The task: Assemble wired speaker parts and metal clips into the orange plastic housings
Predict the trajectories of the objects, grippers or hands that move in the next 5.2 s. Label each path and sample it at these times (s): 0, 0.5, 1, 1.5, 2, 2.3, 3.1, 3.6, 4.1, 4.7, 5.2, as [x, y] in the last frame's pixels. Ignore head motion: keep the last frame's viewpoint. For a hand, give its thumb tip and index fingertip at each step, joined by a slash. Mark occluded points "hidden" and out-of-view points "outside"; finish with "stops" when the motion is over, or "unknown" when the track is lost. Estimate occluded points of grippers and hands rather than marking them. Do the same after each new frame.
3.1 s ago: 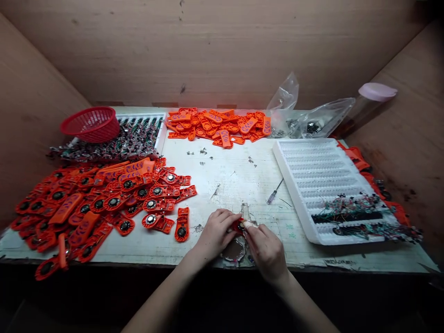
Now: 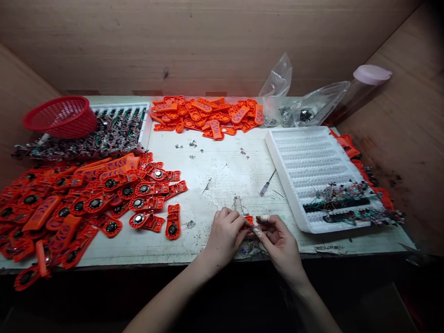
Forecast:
orange housing with speaker: [246, 222] [247, 222] [247, 221] [247, 218] [246, 216] [242, 220] [241, 221] [242, 221] [242, 222] [238, 220] [224, 232]
left hand: [247, 229]/[250, 228] [246, 226]/[248, 229] [247, 226]/[247, 230] [247, 223]/[248, 227] [244, 218]/[245, 222] [246, 227]/[244, 214] [243, 227]/[242, 218] [242, 227]/[241, 209] [241, 227]/[243, 212] [241, 227]/[244, 212] [217, 239]/[219, 221]
right hand: [257, 230]/[259, 222] [250, 237]/[255, 236] [249, 231]/[252, 231] [252, 228]/[254, 222] [255, 222]/[254, 227] [255, 218]/[259, 227] [253, 220]/[260, 226] [254, 222]/[259, 226] [252, 225]/[255, 227] [245, 220]/[256, 209] [235, 223]/[235, 213]

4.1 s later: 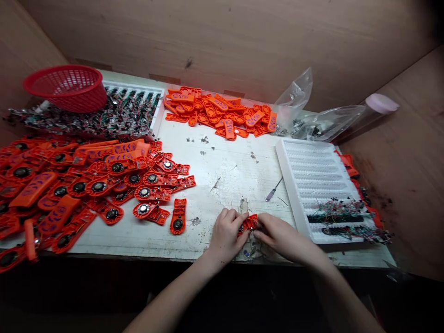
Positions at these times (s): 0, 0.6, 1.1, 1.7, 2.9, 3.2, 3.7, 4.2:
orange housing with speaker: [248, 223] [245, 221] [233, 231] hidden hidden hidden hidden hidden
pile of orange housings with speakers: [80, 187] [80, 187] [80, 187] [80, 214] [74, 206] [3, 243] [44, 193] [30, 237]
left hand: [248, 228]/[251, 214] [248, 228]/[252, 214] [225, 238]/[230, 220] [149, 247]/[99, 239] [62, 196]/[35, 183] [10, 273]/outside outside [16, 240]/[13, 225]
right hand: [259, 227]/[261, 229] [252, 222]/[263, 212] [244, 224]/[243, 214] [153, 231]/[135, 199] [91, 209]/[100, 181] [44, 285]/[41, 248] [84, 174]/[102, 158] [45, 262]/[55, 228]

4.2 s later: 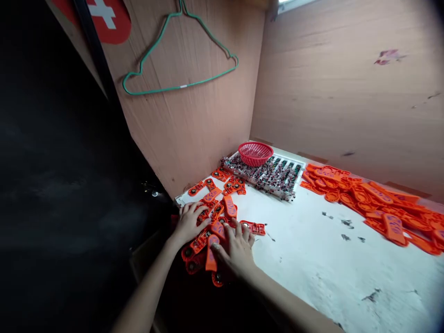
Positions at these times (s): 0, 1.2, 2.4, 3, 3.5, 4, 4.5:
pile of orange housings with speakers: [215, 222] [202, 223] hidden hidden hidden hidden hidden
empty orange housing: hidden hidden hidden hidden [386, 213] [374, 279] [350, 263]
empty orange housing: hidden hidden hidden [413, 228] [420, 251] outside outside
left hand: [210, 219]/[210, 209] [197, 225]/[203, 215] [377, 212]/[385, 210] [351, 206]/[352, 203] [391, 228]/[394, 222] [365, 259]/[374, 272] [342, 275]/[344, 249]
right hand: [215, 243]/[223, 224] [194, 261]/[196, 238] [435, 268]/[435, 267] [433, 223]/[434, 215] [426, 266]/[415, 245] outside [423, 241]/[422, 225]

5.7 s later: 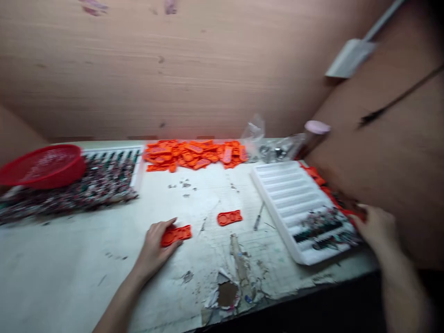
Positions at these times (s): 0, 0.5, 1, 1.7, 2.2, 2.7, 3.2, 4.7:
empty orange housing: [176, 235] [182, 232] [179, 218] stops
empty orange housing: [230, 217] [232, 219] [205, 214] stops
empty orange housing: [357, 214] [387, 255] hidden hidden hidden hidden hidden hidden
empty orange housing: hidden hidden hidden [233, 172] [231, 212] stops
empty orange housing: hidden hidden hidden [216, 156] [186, 238] [182, 245] [184, 237] [184, 235]
empty orange housing: hidden hidden hidden hidden [226, 169] [225, 168] [205, 232] [208, 229]
left hand: [181, 239]/[178, 220] [185, 235]/[182, 220] [183, 221]/[180, 204] [215, 163]/[218, 155] [188, 238]/[186, 215] [177, 247]/[184, 227] [187, 222]/[182, 207] [195, 260]/[195, 241]
right hand: [357, 204]/[354, 205] [246, 226]/[235, 225] [208, 215]/[203, 213] [233, 173]/[232, 161] [232, 213]/[227, 204] [229, 168]/[226, 168] [210, 225]/[208, 218] [223, 234]/[219, 230]

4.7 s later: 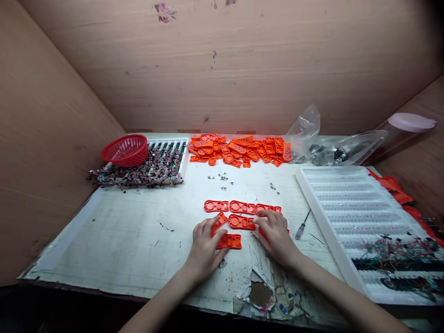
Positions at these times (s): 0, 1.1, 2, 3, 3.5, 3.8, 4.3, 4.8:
empty orange housing: [228, 241] [220, 230] [220, 230] [219, 229] [215, 232] stops
empty orange housing: hidden [250, 157] [277, 237] stops
empty orange housing: hidden [232, 156] [239, 173] [244, 235] stops
empty orange housing: hidden hidden hidden [217, 168] [220, 165] [213, 181] [219, 262] [214, 250]
empty orange housing: hidden hidden hidden [252, 162] [247, 164] [264, 197] [250, 267] [246, 251]
left hand: [228, 248]/[229, 230] [236, 164]/[234, 157] [242, 180]/[243, 171] [220, 246]/[224, 233] [225, 166]/[216, 161] [216, 185]/[212, 181] [217, 265]/[218, 250] [221, 176]/[222, 165]
right hand: [257, 231]/[253, 225] [249, 163]/[251, 158] [293, 245]/[283, 237] [254, 243]/[250, 236] [248, 164]/[242, 161] [259, 196]/[257, 193] [258, 272]/[251, 257] [238, 175]/[233, 166]

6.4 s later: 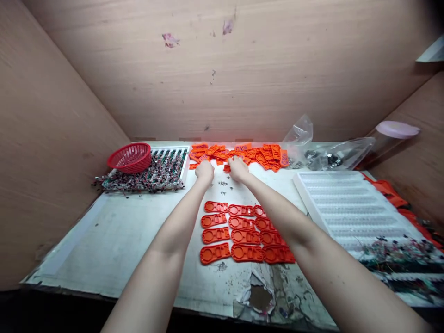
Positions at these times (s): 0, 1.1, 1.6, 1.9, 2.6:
empty orange housing: [196, 166] [217, 275] stops
empty orange housing: [229, 167] [252, 273] stops
empty orange housing: hidden [239, 160] [253, 167] [303, 253] [294, 281]
empty orange housing: hidden [224, 158] [230, 165] [240, 206] hidden
left hand: [216, 166]/[210, 164] [238, 160]/[236, 155] [232, 169]/[233, 162] [238, 214]/[241, 201] [218, 137]/[195, 135]
right hand: [230, 168]/[230, 163] [235, 165]/[240, 154] [258, 173]/[259, 158] [308, 259]/[298, 240] [314, 287]/[314, 274]

